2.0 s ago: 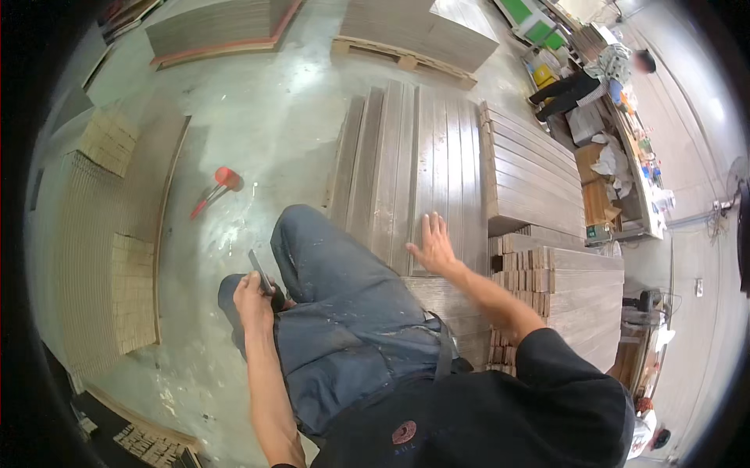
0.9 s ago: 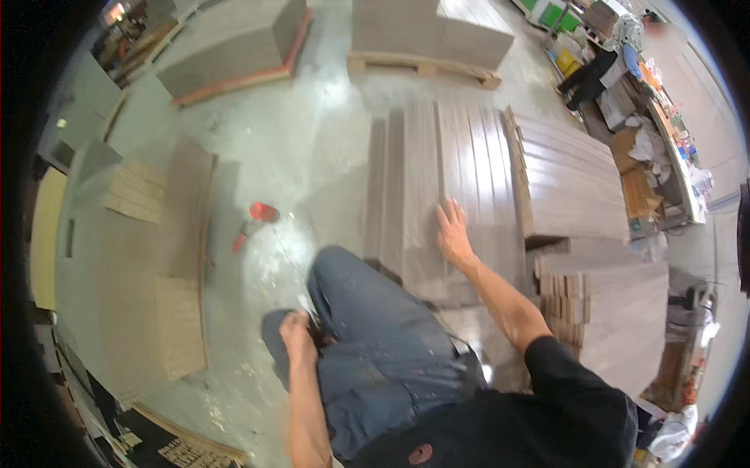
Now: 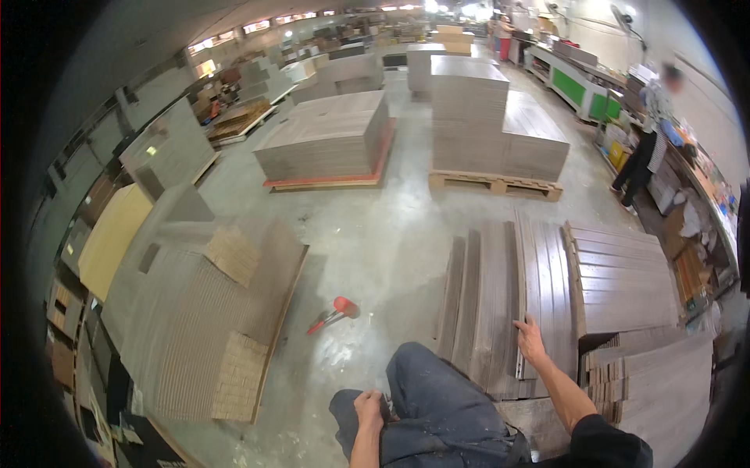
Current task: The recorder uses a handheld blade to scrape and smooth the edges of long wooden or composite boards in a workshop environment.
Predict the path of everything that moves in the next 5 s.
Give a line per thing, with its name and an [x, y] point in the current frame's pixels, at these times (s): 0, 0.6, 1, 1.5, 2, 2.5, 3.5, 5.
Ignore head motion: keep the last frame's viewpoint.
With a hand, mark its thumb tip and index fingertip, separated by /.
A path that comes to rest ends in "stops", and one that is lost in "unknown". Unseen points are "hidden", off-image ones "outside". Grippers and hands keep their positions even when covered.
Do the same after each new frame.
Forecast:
flat metal scraper blade: [382, 398] [379, 387] [389, 387] [380, 388] [279, 358] [263, 361] [350, 387] [365, 383]
long gray wood-grain board: [520, 298] [507, 310] [519, 310] [513, 315] [375, 368] [362, 390] [356, 388] [392, 407]
left hand: [380, 390]/[383, 391] [376, 390]/[378, 389] [384, 386]/[387, 386] [375, 387]/[381, 386] [274, 363]/[277, 360] [257, 366]/[255, 361] [350, 401]/[347, 389] [361, 389]/[359, 382]
right hand: [524, 334]/[517, 319] [525, 339]/[522, 323] [509, 332]/[530, 316] [511, 335]/[522, 323] [470, 413]/[465, 381] [471, 425]/[462, 393] [456, 425]/[447, 394] [444, 431]/[433, 409]

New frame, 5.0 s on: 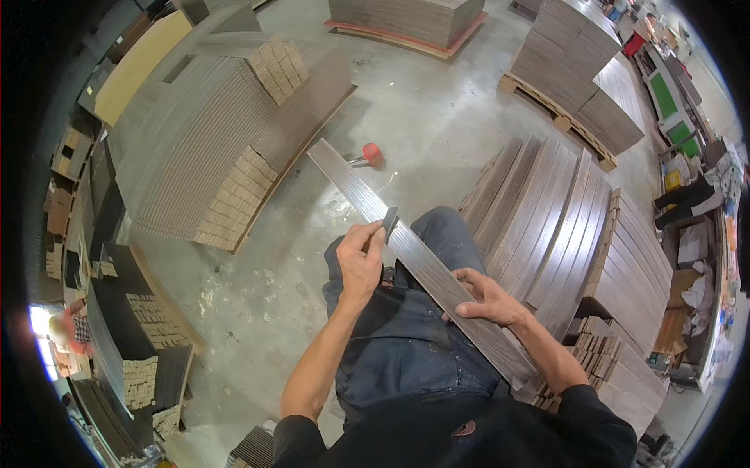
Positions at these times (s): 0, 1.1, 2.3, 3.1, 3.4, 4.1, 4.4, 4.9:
flat metal scraper blade: [388, 225] [449, 270] [398, 219] [348, 217] [288, 175] [405, 256] [375, 215] [438, 254]
long gray wood-grain board: [420, 260] [445, 267] [422, 192] [418, 244] [416, 257] [421, 257] [424, 257] [445, 270]
left hand: [381, 231]/[381, 222] [438, 280]/[442, 268] [391, 224]/[392, 219] [344, 228]/[346, 225] [280, 180]/[281, 174] [405, 269]/[411, 251] [375, 236]/[376, 224] [425, 264]/[430, 252]
right hand: [458, 313]/[446, 284] [467, 258]/[445, 248] [457, 269]/[456, 225] [454, 299]/[450, 270] [452, 311]/[449, 283] [447, 302]/[443, 271] [452, 294]/[443, 268] [466, 261]/[438, 264]

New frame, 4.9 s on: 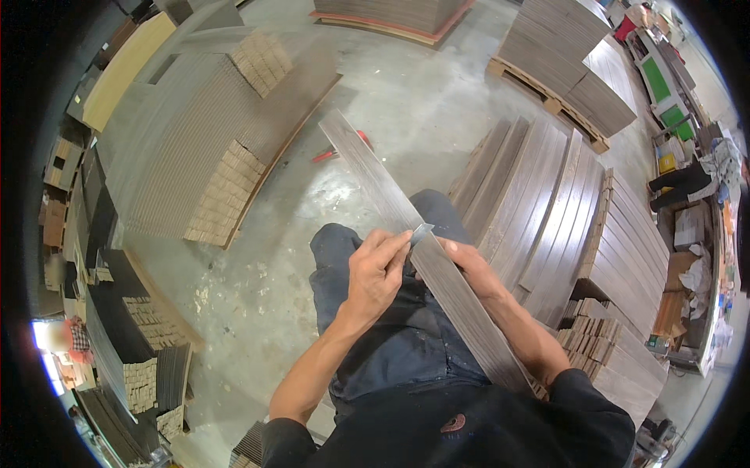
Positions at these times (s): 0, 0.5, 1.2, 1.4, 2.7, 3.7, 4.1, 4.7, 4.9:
flat metal scraper blade: [418, 235] [446, 256] [462, 316] [395, 279] [386, 289] [383, 275] [362, 264] [364, 249] [368, 243]
long gray wood-grain board: [428, 252] [436, 237] [470, 189] [470, 180] [485, 229] [471, 239] [488, 230] [605, 282] [617, 306]
left hand: [406, 246]/[410, 233] [434, 265]/[439, 252] [447, 320]/[453, 310] [391, 281]/[396, 275] [378, 285]/[385, 287] [372, 274]/[379, 272] [352, 263]/[355, 263] [358, 244]/[362, 246] [361, 239]/[366, 241]
right hand: [449, 241]/[420, 246] [448, 204]/[415, 212] [472, 150]/[453, 141] [473, 161]/[469, 145] [517, 218]/[496, 211] [481, 256]/[465, 221] [472, 256]/[448, 230] [597, 293]/[595, 266] [610, 314]/[608, 295]

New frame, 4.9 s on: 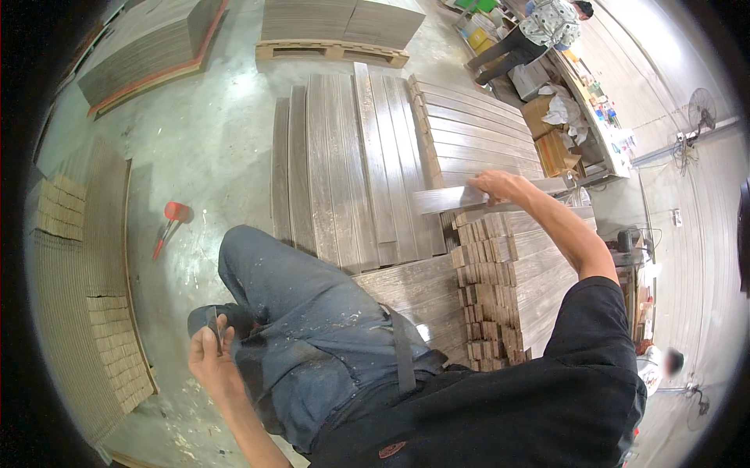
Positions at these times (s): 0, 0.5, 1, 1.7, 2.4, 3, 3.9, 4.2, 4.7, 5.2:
flat metal scraper blade: [213, 328] [220, 323] [219, 326] [215, 320] [215, 317] [217, 317] [218, 316] [207, 314] [178, 325] [181, 329]
long gray wood-grain board: [373, 149] [373, 149] [373, 149] [373, 149] [357, 156] [339, 145] [318, 160] [202, 201] [180, 342] [224, 312]
left hand: [205, 330]/[210, 327] [212, 323]/[219, 319] [211, 327]/[218, 323] [211, 322]/[217, 320] [211, 322]/[216, 319] [213, 320]/[217, 317] [215, 318]/[219, 316] [204, 320]/[208, 315] [177, 336]/[177, 331] [182, 343]/[181, 339]
right hand: [491, 203]/[476, 189] [471, 196]/[463, 190] [465, 213]/[461, 203] [372, 221]/[386, 195] [390, 238]/[373, 219] [334, 183]/[362, 163] [345, 200]/[344, 209] [311, 261]/[302, 208] [324, 298]/[283, 265] [278, 312]/[260, 279]

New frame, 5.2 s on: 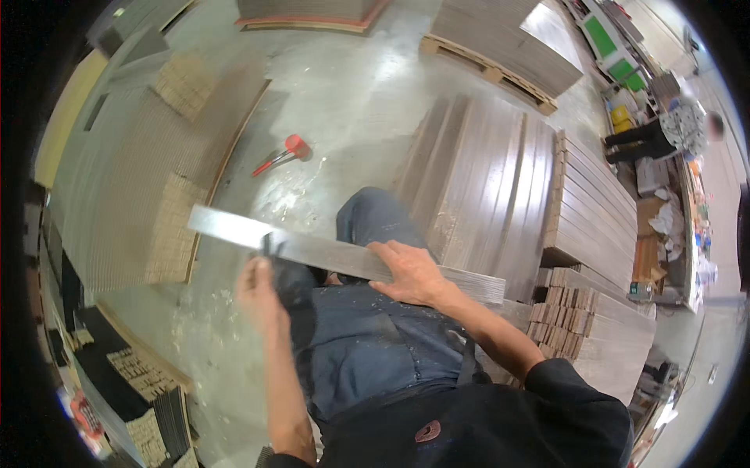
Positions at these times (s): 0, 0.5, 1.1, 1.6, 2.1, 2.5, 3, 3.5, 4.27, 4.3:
flat metal scraper blade: [267, 249] [206, 252] [187, 242] [222, 239] [315, 248] [309, 241] [285, 236] [318, 245] [349, 270] [351, 269]
long gray wood-grain board: [346, 257] [339, 259] [331, 263] [335, 262] [346, 257] stops
left hand: [262, 262]/[261, 258] [205, 261]/[207, 259] [182, 251]/[181, 246] [219, 248]/[216, 241] [308, 258]/[305, 250] [306, 254]/[303, 246] [288, 247]/[284, 241] [314, 256]/[312, 249] [342, 268]/[345, 267] [342, 268]/[345, 268]

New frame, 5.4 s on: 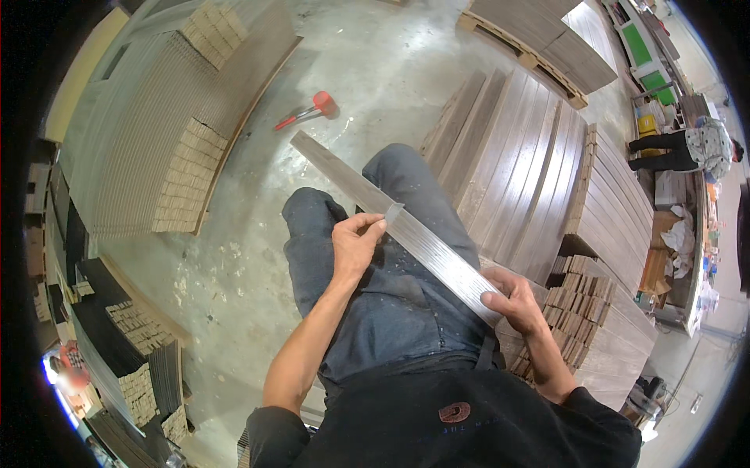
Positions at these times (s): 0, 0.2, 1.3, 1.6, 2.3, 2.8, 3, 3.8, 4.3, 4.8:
flat metal scraper blade: [391, 214] [403, 220] [483, 274] [478, 282] [413, 222] [357, 200] [340, 176] [356, 191] [245, 162] [253, 137]
long gray wood-grain board: [401, 225] [402, 223] [398, 219] [399, 218] [395, 212] [378, 193] [372, 191] [348, 178] [387, 226] [387, 224]
left hand: [384, 222]/[384, 218] [396, 229]/[395, 225] [468, 284]/[470, 277] [466, 288]/[470, 279] [407, 231]/[408, 219] [356, 201]/[357, 200] [336, 175]/[336, 173] [353, 200]/[353, 195] [240, 170]/[242, 163] [245, 150]/[247, 142]
right hand: [485, 298]/[476, 278] [480, 284]/[472, 268] [495, 230]/[464, 248] [494, 228]/[461, 247] [491, 233]/[461, 248] [474, 262]/[464, 248] [480, 271]/[475, 252] [414, 251]/[406, 200] [457, 271]/[425, 264] [457, 255]/[425, 267]

